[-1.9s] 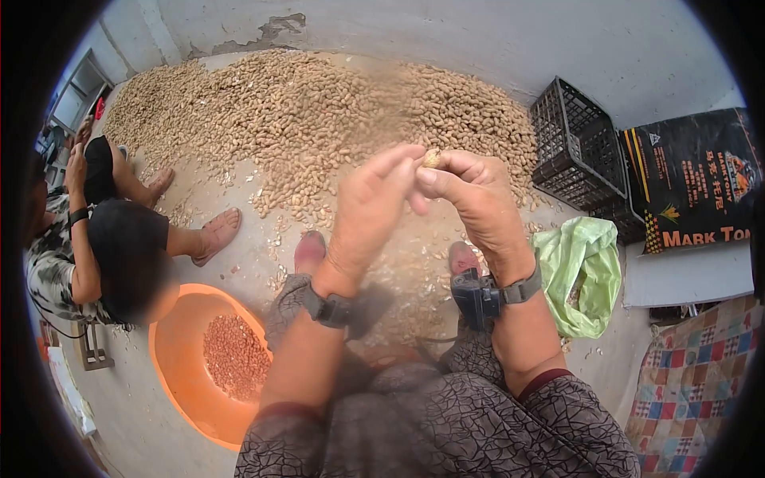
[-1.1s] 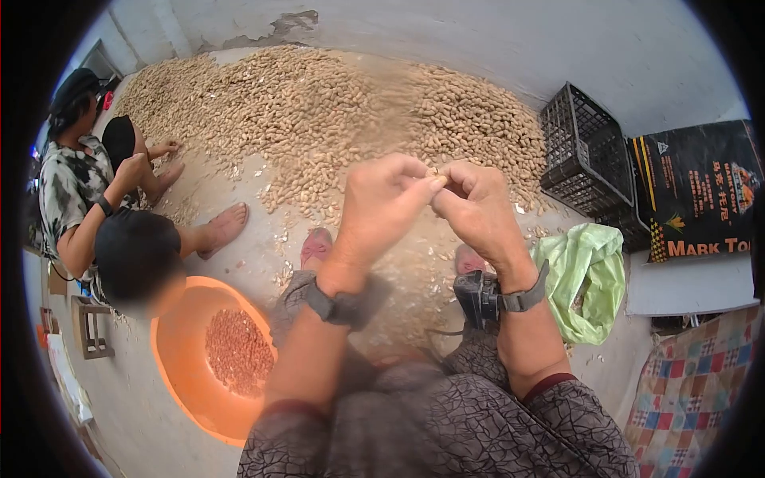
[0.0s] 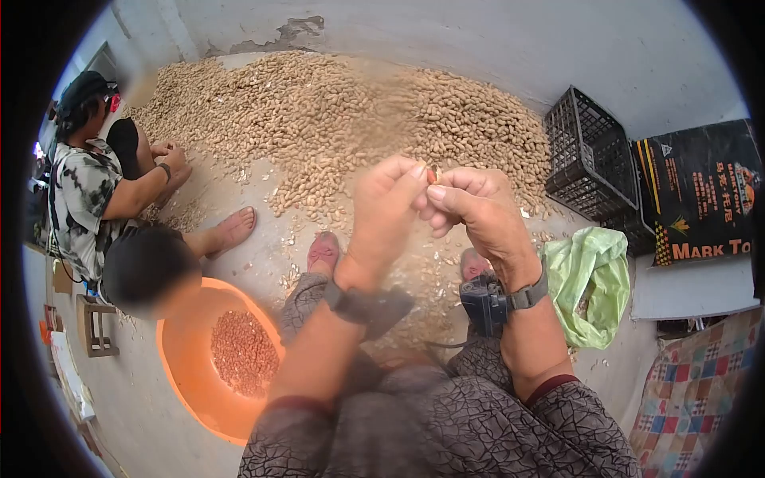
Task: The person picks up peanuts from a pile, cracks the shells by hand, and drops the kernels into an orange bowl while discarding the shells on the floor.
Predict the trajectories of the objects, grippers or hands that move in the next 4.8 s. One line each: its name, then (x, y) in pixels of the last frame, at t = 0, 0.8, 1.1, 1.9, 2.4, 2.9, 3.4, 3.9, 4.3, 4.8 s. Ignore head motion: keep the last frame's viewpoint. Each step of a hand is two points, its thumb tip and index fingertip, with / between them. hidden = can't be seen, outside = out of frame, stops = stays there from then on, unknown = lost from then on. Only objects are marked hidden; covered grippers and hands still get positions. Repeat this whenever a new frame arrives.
peanut pod: (430, 174) (428, 179) (444, 180) (468, 169) (445, 177) (436, 184) (447, 181) (447, 174) (427, 174) (422, 177)
left hand: (423, 168)/(428, 177) (411, 167)/(426, 178) (429, 156)/(429, 174) (426, 177)/(427, 205) (432, 176)/(444, 189) (424, 182)/(439, 184) (434, 175)/(460, 179) (435, 187)/(448, 184) (418, 170)/(437, 175) (424, 174)/(439, 179)
right hand: (436, 187)/(424, 196) (438, 196)/(435, 198) (448, 186)/(450, 187) (473, 170)/(462, 163) (452, 186)/(452, 169) (432, 188)/(428, 167) (440, 188)/(423, 184) (429, 184)/(422, 183) (426, 187)/(425, 186) (434, 173)/(435, 192)

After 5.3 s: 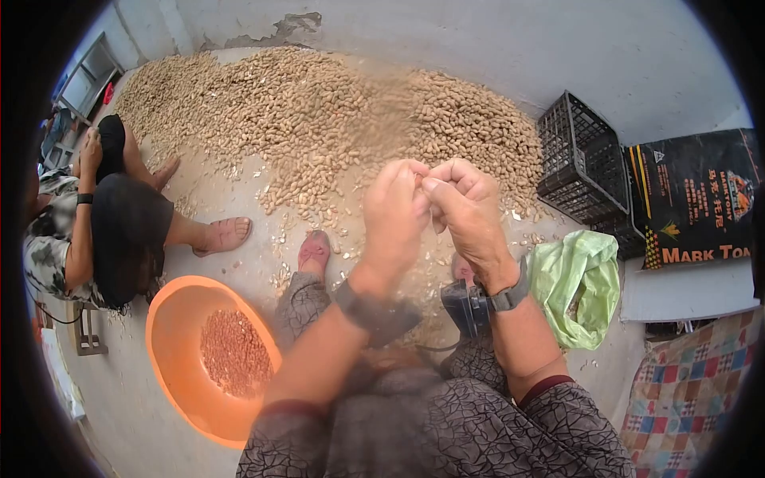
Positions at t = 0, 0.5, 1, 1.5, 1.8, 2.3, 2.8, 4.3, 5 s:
peanut pod: (421, 180) (432, 179) (440, 182) (436, 188) (438, 186) (435, 189) (437, 193) hidden hidden
left hand: (409, 169)/(424, 170) (421, 163)/(447, 169) (434, 175)/(446, 193) (425, 186)/(443, 201) (428, 184)/(442, 201) (428, 186)/(448, 197) (427, 198)/(444, 202) (261, 157)/(281, 153) (278, 162)/(293, 166)
right hand: (430, 183)/(427, 187) (442, 181)/(433, 176) (449, 188)/(446, 181) (448, 194)/(443, 189) (454, 191)/(446, 186) (450, 195)/(440, 188) (447, 198)/(445, 197) (385, 243)/(385, 235) (382, 247)/(383, 248)

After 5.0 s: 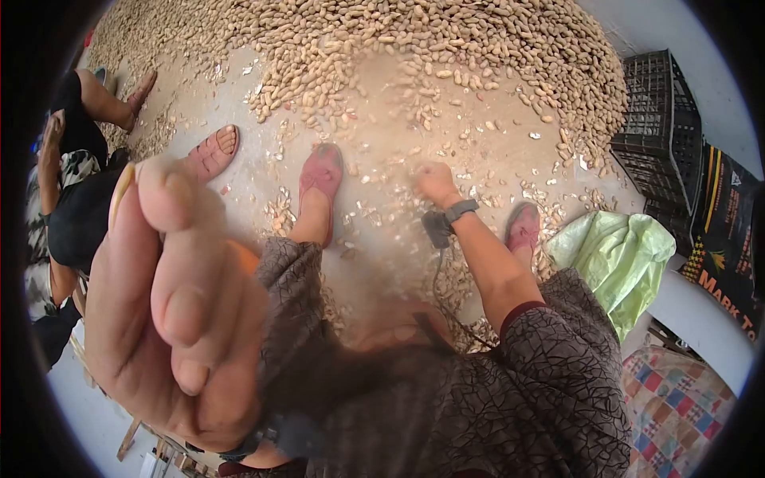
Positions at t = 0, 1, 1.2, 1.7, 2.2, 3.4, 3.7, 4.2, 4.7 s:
peanut pod: hidden (435, 193) (445, 189) (547, 272) (594, 319) (562, 316) (564, 319) (577, 316) (544, 294)
left hand: (130, 181)/(168, 190) (158, 191)/(234, 176) (180, 189)/(256, 185) (503, 283)/(508, 308) (570, 329)/(580, 312) (571, 317)/(538, 332) (589, 329)/(548, 344) (577, 273)/(560, 320) (494, 255)/(504, 292)
right hand: (415, 176)/(417, 176) (436, 190)/(420, 175) (447, 191)/(430, 173) (560, 295)/(535, 225) (590, 344)/(572, 264) (535, 315)/(561, 314) (523, 321)/(558, 311) (581, 323)/(580, 308) (566, 292)/(538, 285)

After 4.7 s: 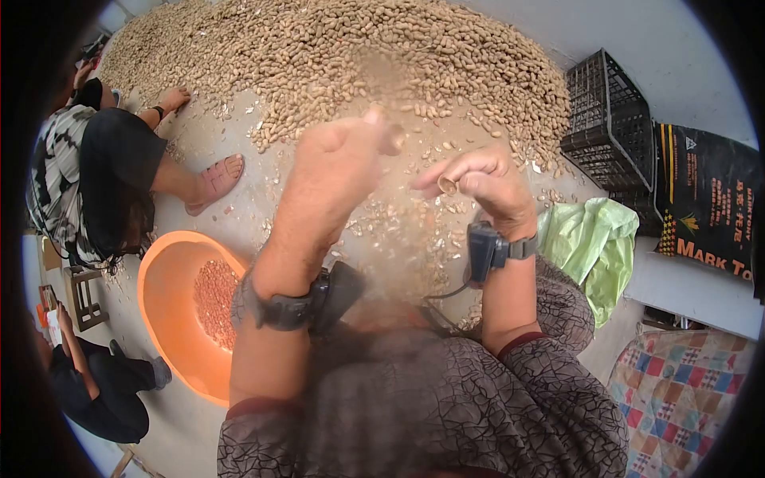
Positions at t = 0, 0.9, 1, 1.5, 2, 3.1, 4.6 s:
peanut pod: hidden hidden hidden (406, 151) (399, 148) (418, 139) (438, 140)
left hand: (378, 117)/(398, 151) (308, 104)/(325, 119) (301, 110)/(318, 124) (305, 112)/(323, 127) (299, 102)/(328, 108) (343, 105)/(369, 122) (423, 129)/(441, 143)
right hand: (460, 178)/(443, 181) (422, 152)/(431, 156) (421, 153)/(431, 155) (411, 151)/(403, 146) (395, 151)/(395, 145) (421, 142)/(405, 133) (439, 150)/(434, 126)

